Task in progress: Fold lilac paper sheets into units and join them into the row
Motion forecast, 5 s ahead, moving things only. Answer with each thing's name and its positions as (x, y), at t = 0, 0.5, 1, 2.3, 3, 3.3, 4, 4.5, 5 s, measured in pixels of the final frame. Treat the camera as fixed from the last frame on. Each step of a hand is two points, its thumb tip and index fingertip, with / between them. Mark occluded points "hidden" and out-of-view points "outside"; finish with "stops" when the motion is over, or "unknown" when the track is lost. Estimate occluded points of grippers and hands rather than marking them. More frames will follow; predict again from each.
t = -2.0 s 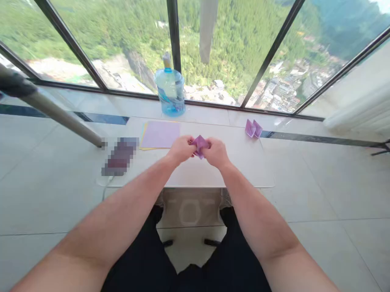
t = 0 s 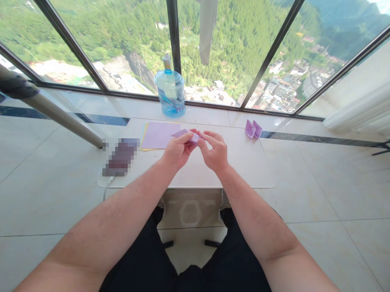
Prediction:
folded lilac paper unit: (193, 137) (194, 138) (197, 142) (198, 145) (200, 146) (198, 150) (199, 152) (197, 151) (198, 149)
left hand: (194, 134)/(194, 132) (193, 134)/(193, 131) (198, 144)/(195, 138) (199, 143)/(197, 145) (197, 144)/(196, 146) (199, 154)/(194, 158) (194, 156)/(193, 160) (191, 154)/(193, 157) (189, 152)/(192, 156)
right hand: (199, 140)/(199, 133) (199, 139)/(202, 139) (203, 143)/(202, 142) (202, 144)/(202, 145) (204, 144)/(207, 148) (200, 150)/(202, 152) (202, 154)/(204, 159) (204, 150)/(204, 156) (206, 150)/(208, 155)

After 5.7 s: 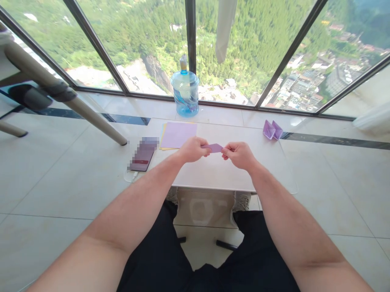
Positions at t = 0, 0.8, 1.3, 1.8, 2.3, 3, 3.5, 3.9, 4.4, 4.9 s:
folded lilac paper unit: (214, 148) (217, 149) (217, 151) (218, 141) (214, 145) (217, 145) (209, 139) (238, 127) (261, 128) (264, 126)
left hand: (211, 151)/(207, 155) (214, 153)/(212, 157) (214, 153)/(211, 158) (218, 140)/(217, 129) (218, 140)/(214, 139) (219, 150)/(221, 146) (210, 140)/(209, 138) (219, 146)/(214, 140) (219, 155)/(218, 148) (220, 155)/(219, 149)
right hand: (223, 151)/(223, 156) (222, 150)/(221, 156) (225, 149)/(223, 153) (223, 142)/(220, 148) (217, 147)/(220, 147) (215, 152)/(217, 151) (217, 154)/(217, 152) (244, 140)/(241, 144) (265, 137)/(262, 138) (267, 136)/(264, 136)

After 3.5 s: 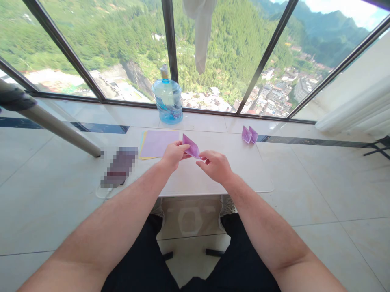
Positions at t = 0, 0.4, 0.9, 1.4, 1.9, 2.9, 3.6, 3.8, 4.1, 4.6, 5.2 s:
folded lilac paper unit: (191, 147) (218, 133) (240, 133) stops
lilac paper sheet: (160, 144) (160, 144) (160, 144) (160, 144) (160, 144) (160, 144) (160, 143) (160, 143) (167, 143) (198, 147) (201, 147)
left hand: (191, 147)/(191, 145) (201, 152)/(197, 147) (202, 161)/(201, 155) (202, 161)/(202, 155) (203, 161)/(202, 156) (171, 151)/(174, 151) (162, 155)/(168, 151) (163, 155)/(167, 150) (159, 143)/(161, 135) (187, 140)/(181, 142) (192, 146)/(188, 146)
right hand: (199, 161)/(199, 159) (224, 146)/(222, 150) (244, 141)/(241, 143) (245, 141)/(243, 141) (243, 141)/(243, 139) (184, 154)/(181, 152) (172, 156)/(173, 156) (172, 154)/(174, 157) (179, 139)/(178, 141) (215, 139)/(217, 141) (212, 147)/(214, 150)

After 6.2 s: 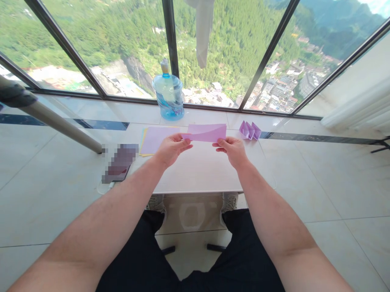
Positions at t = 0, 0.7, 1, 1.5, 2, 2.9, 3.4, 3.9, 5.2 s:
lilac paper sheet: (206, 134) (202, 137) (201, 138) (202, 139) (202, 139) (208, 171) (210, 168) (213, 157) (203, 158)
left hand: (191, 140)/(191, 137) (191, 136)/(187, 139) (190, 138)/(183, 140) (190, 137)/(185, 136) (190, 137)/(184, 136) (202, 157)/(200, 152) (204, 155)/(201, 149) (195, 137)/(191, 138) (203, 142)/(196, 149)
right hand: (217, 139)/(217, 142) (213, 141)/(214, 144) (213, 141)/(214, 145) (213, 141)/(215, 145) (213, 141)/(215, 145) (201, 152)/(203, 152) (201, 150)/(204, 153) (213, 138)/(217, 144) (209, 139)/(212, 145)

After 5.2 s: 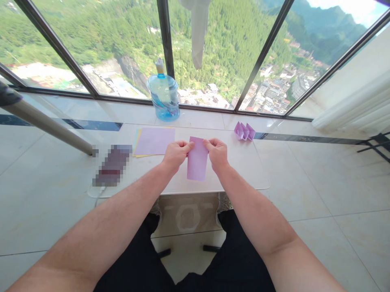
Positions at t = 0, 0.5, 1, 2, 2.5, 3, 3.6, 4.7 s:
lilac paper sheet: (197, 158) (201, 152) (205, 150) (204, 146) (193, 157) (197, 161) stops
left hand: (198, 143)/(191, 150) (199, 148)/(194, 153) (201, 154)/(197, 159) (199, 144)/(195, 136) (190, 150)/(190, 153) (195, 152)/(194, 156) (190, 148)/(191, 143) (189, 151)/(189, 155)
right hand: (204, 139)/(207, 146) (211, 135)/(213, 143) (216, 133)/(218, 140) (216, 131)/(218, 138) (202, 145)/(202, 134) (201, 153)/(200, 157) (208, 152)/(206, 155) (209, 149)/(208, 149)

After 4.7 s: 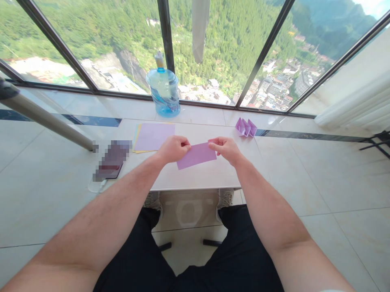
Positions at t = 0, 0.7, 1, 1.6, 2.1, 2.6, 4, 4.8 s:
lilac paper sheet: (197, 155) (200, 160) (199, 161) (199, 161) (199, 161) (199, 161) (204, 161) (204, 159)
left hand: (189, 147)/(190, 151) (194, 157)/(200, 155) (194, 157)/(199, 156) (194, 157)/(201, 155) (197, 160)/(201, 157) (197, 159)/(201, 157) (198, 163)/(200, 160) (200, 163)/(196, 160)
right hand: (209, 145)/(209, 145) (205, 155)/(201, 154) (206, 159)/(200, 157) (205, 161)/(200, 158) (206, 163)/(199, 159) (205, 163)/(199, 160) (217, 165)/(213, 166) (212, 157)/(211, 158)

